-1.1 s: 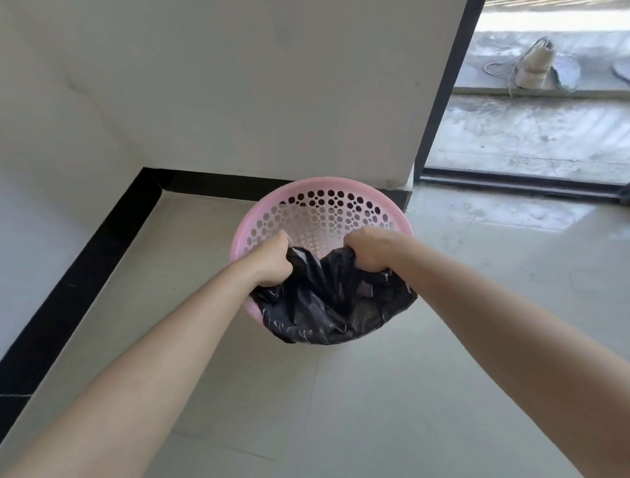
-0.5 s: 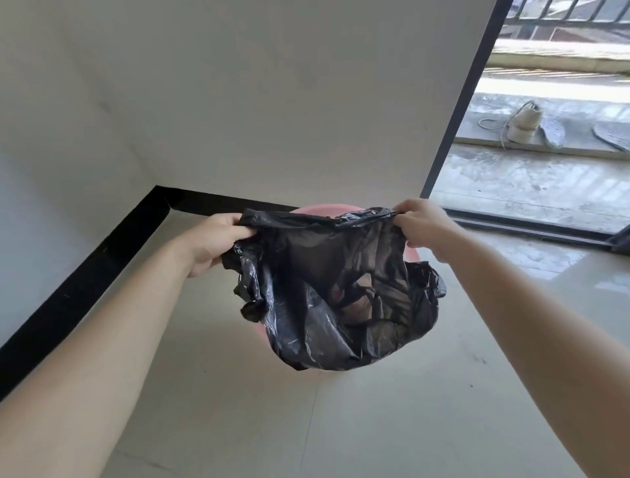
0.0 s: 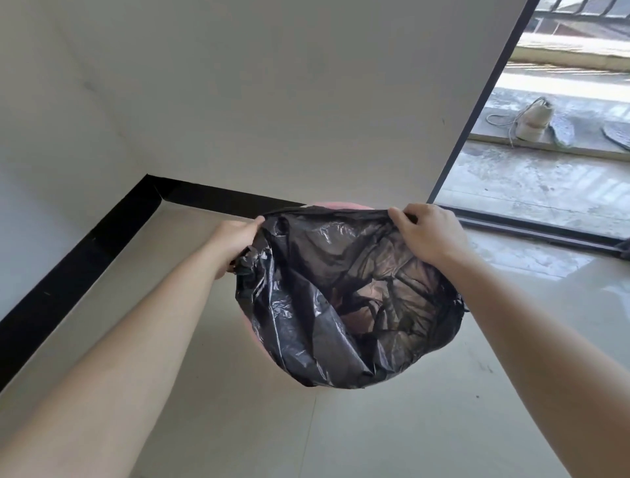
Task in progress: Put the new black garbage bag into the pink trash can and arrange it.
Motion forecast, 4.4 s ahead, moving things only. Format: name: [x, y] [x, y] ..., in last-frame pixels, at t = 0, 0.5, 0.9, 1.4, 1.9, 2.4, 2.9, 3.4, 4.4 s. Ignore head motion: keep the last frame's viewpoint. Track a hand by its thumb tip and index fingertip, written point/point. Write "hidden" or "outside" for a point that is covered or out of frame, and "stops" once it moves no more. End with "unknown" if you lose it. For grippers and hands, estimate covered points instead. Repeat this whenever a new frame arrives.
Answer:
black garbage bag: [346, 294] [347, 279] [339, 297] [321, 235] [308, 237] [308, 241] [298, 239] [293, 257] [331, 224]
pink perforated trash can: [343, 294] [344, 282] [339, 299] [321, 257] [308, 258] [309, 260] [300, 253] [294, 262] [332, 246]
left hand: [266, 215]/[265, 236] [262, 231]/[258, 240] [283, 196]/[275, 209] [255, 198]/[242, 213] [221, 264]/[229, 267] [277, 257]/[273, 270] [332, 274]/[293, 298] [267, 237]/[270, 216] [266, 236]/[242, 207]
right hand: [392, 203]/[399, 226] [384, 185]/[397, 207] [392, 202]/[399, 220] [393, 204]/[394, 234] [402, 244]/[399, 254] [367, 231]/[358, 225] [382, 242]/[378, 202] [369, 245]/[372, 200] [385, 238]/[406, 202]

